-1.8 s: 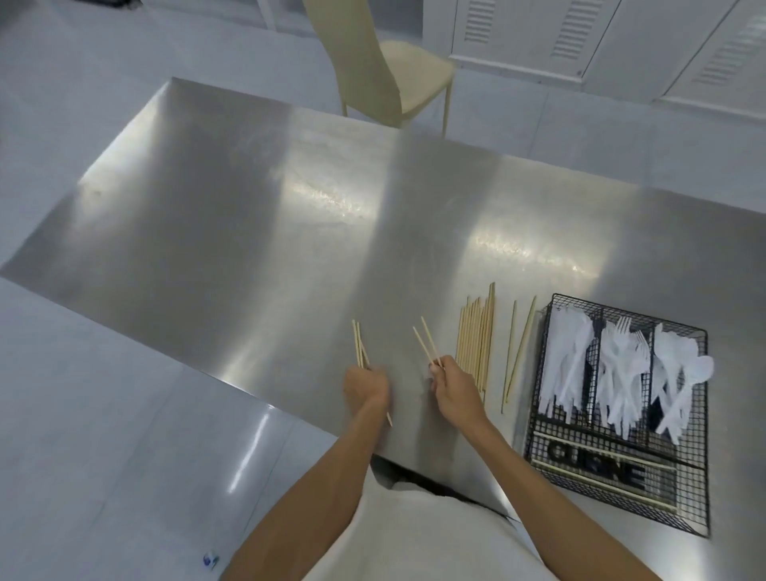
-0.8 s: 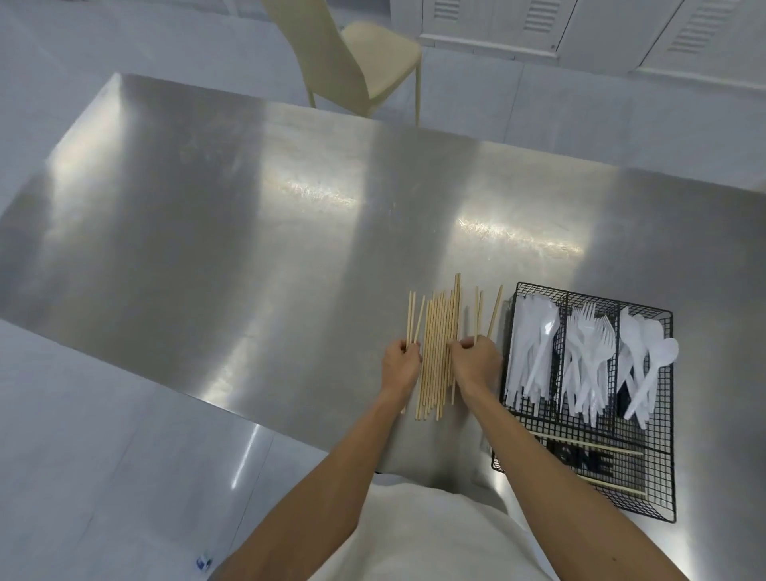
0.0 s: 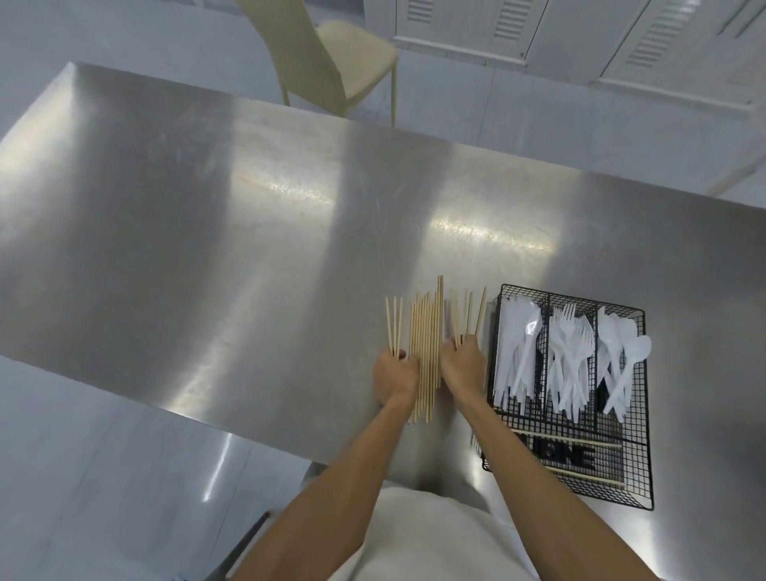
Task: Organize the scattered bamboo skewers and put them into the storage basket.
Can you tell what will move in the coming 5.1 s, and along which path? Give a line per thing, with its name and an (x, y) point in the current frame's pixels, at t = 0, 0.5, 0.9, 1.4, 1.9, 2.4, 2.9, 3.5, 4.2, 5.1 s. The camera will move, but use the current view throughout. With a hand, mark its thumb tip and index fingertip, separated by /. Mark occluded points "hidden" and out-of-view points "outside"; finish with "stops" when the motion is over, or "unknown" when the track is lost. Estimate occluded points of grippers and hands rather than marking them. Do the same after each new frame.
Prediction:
small bunch of bamboo skewers: (396, 353) (391, 349) (396, 346) (414, 359) (470, 384) (500, 402) (554, 440) (559, 444) (564, 446) hidden
small bunch of bamboo skewers: (458, 350) (454, 343) (466, 354) (556, 441) (570, 458) (557, 460) (567, 470) (567, 470) (567, 470) hidden
left hand: (414, 355)/(407, 359) (409, 349)/(409, 351) (402, 346)/(408, 358) (416, 365)/(426, 367) (463, 391)/(470, 396) (494, 404)/(491, 413) (557, 439)/(559, 441) (514, 435)/(521, 438) (520, 440)/(522, 445) (416, 342)/(401, 348)
right hand: (451, 341)/(452, 345) (444, 341)/(442, 349) (455, 355)/(449, 350) (566, 453)/(556, 456) (585, 465)/(556, 444) (563, 461)/(547, 441) (625, 472)/(619, 443) (623, 475)/(614, 454) (619, 478)/(608, 459) (477, 354)/(478, 340)

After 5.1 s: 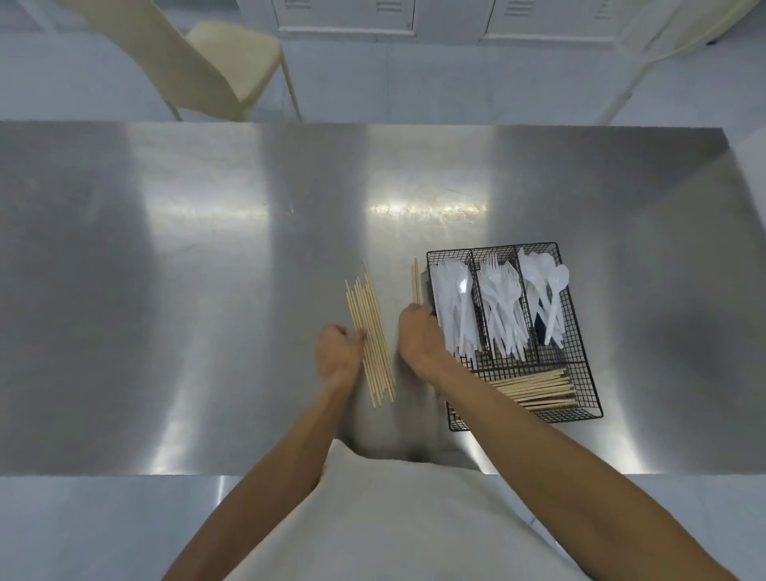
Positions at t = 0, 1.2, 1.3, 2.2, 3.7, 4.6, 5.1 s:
small bunch of bamboo skewers: (360, 338) (354, 337) (352, 337) (354, 342) (357, 307) (446, 348) (483, 370)
small bunch of bamboo skewers: (419, 314) (398, 326) (397, 327) (390, 307) (445, 320) (529, 396) (528, 400)
left hand: (360, 329)/(348, 339) (366, 321)/(369, 330) (363, 325)/(368, 331) (366, 331)/(370, 335) (367, 309)/(373, 318) (450, 352)/(448, 358) (476, 368)/(486, 368)
right hand: (419, 324)/(418, 310) (399, 326)/(403, 329) (396, 320)/(402, 328) (383, 314)/(385, 316) (441, 320)/(432, 325) (539, 401)/(509, 392) (552, 388)/(553, 364)

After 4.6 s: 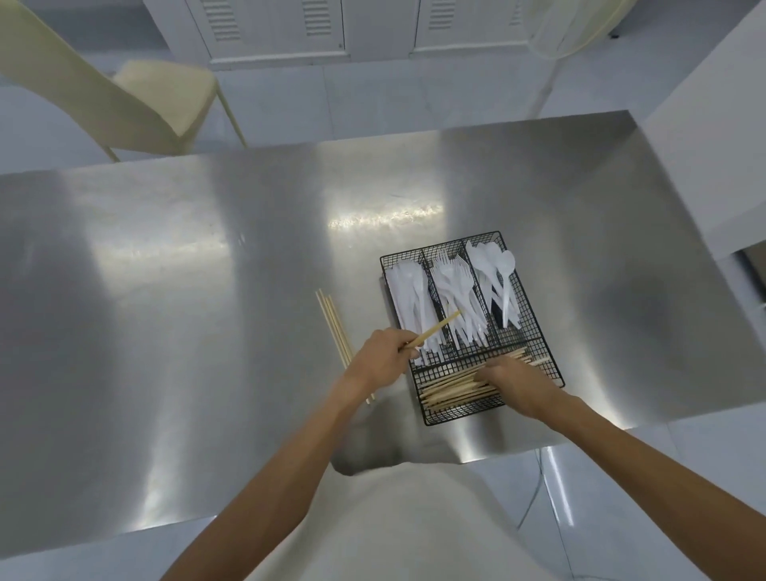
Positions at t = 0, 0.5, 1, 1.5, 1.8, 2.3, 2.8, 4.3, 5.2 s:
small bunch of bamboo skewers: (408, 346) (447, 361) (478, 371) (486, 372) (469, 380) hidden hidden hidden hidden
small bunch of bamboo skewers: (491, 377) (489, 381) (489, 381) (490, 381) (472, 389) hidden hidden hidden hidden
pair of bamboo skewers: (341, 346) (341, 346) (341, 346) (341, 346) (341, 346) (337, 344) (340, 336) (325, 352) (312, 359)
pair of bamboo skewers: (347, 345) (347, 345) (347, 345) (347, 345) (347, 345) (347, 345) (342, 355) (364, 352) (365, 367)
left hand: (413, 349)/(412, 356) (440, 360)/(449, 358) (476, 374)/(483, 374) (444, 380)/(451, 382) (433, 363)/(428, 365) (333, 328)/(326, 342) (346, 330)/(337, 338) (330, 342)/(328, 351) (318, 350)/(317, 345)
right hand: (504, 381)/(476, 378) (513, 366)/(511, 343) (543, 377)/(542, 373) (537, 383)/(536, 372) (488, 361)/(488, 351) (354, 353)/(360, 347) (347, 348)/(349, 355) (364, 345)/(367, 342) (370, 369)/(361, 366)

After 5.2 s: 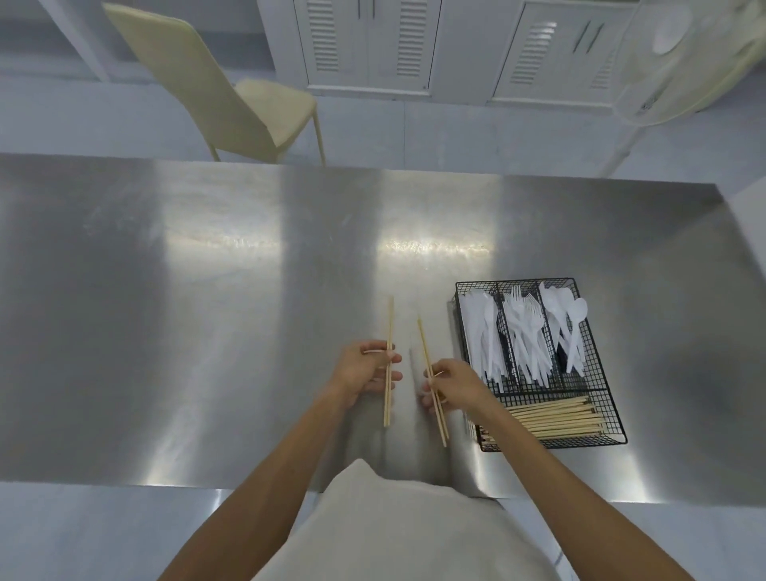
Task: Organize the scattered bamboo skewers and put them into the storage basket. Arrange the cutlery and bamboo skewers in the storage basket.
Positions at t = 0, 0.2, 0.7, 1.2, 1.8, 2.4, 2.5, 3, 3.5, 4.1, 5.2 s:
pair of bamboo skewers: (389, 362) (412, 371) (491, 379) (502, 357) (546, 397) (547, 405) (546, 406) hidden hidden hidden hidden
pair of bamboo skewers: (432, 381) (459, 385) (556, 391) (541, 413) hidden hidden hidden hidden hidden hidden hidden
left hand: (394, 356)/(393, 351) (419, 366)/(415, 360) (500, 371)/(487, 366) (508, 353)/(504, 349) (541, 396)/(536, 391) (533, 418)/(532, 417) (533, 419)/(531, 417) (544, 404)/(534, 397) (520, 332)/(514, 325) (499, 328)/(491, 318) (525, 320)/(525, 344)
right hand: (438, 383)/(428, 379) (458, 388)/(450, 380) (558, 396)/(545, 391) (561, 419)/(533, 420) (605, 398)/(606, 382) (593, 424)/(588, 427) (601, 437)/(594, 433) (580, 402)/(576, 402) (533, 338)/(547, 346) (526, 334)/(540, 338) (536, 333)/(541, 348)

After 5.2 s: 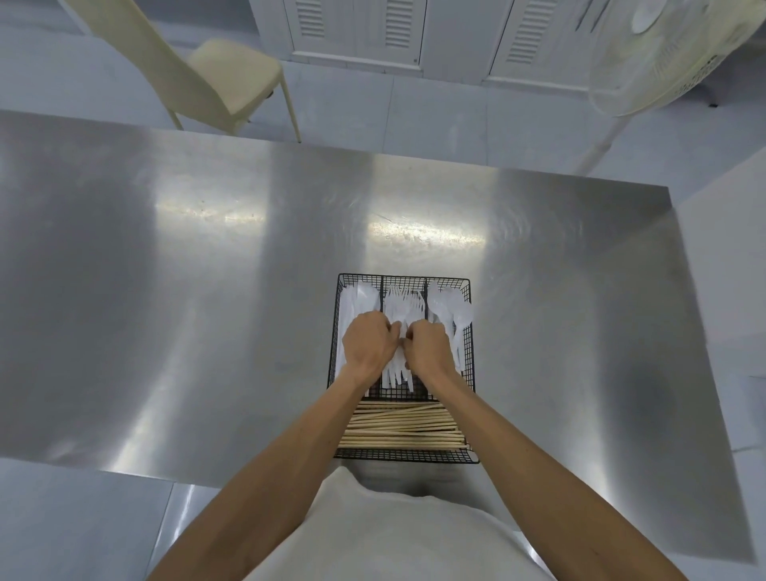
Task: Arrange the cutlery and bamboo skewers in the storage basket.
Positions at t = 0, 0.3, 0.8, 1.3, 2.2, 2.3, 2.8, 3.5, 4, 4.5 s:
black wire cutlery basket: (403, 365) (403, 365) (403, 365) (403, 365) (403, 365) (403, 365) (403, 365) (477, 330) (530, 266) (531, 262)
bunch of white plastic knives: (357, 332) (357, 332) (358, 335) (358, 335) (358, 336) (359, 336) (358, 336) (431, 299) (487, 241) (488, 237)
bunch of white plastic forks: (402, 338) (404, 337) (402, 338) (402, 338) (402, 338) (402, 338) (402, 338) (475, 305) (527, 247) (527, 245)
bunch of white plastic spoons: (450, 326) (449, 328) (447, 331) (447, 333) (446, 333) (446, 333) (446, 333) (520, 306) (567, 247) (568, 244)
left hand: (395, 321)/(385, 347) (389, 326)/(381, 347) (358, 334)/(347, 331) (365, 337)/(358, 340) (359, 334)/(351, 336) (358, 335)/(350, 336) (332, 353)/(319, 345) (401, 331)/(405, 344) (458, 271)/(461, 278) (471, 264)/(457, 275)
right hand: (409, 336)/(411, 352) (448, 343)/(455, 351) (443, 345)/(449, 361) (436, 331)/(453, 349) (458, 335)/(454, 344) (457, 335)/(452, 344) (470, 362)/(483, 353) (532, 360)/(533, 358) (580, 296)/(579, 296) (583, 292)/(583, 291)

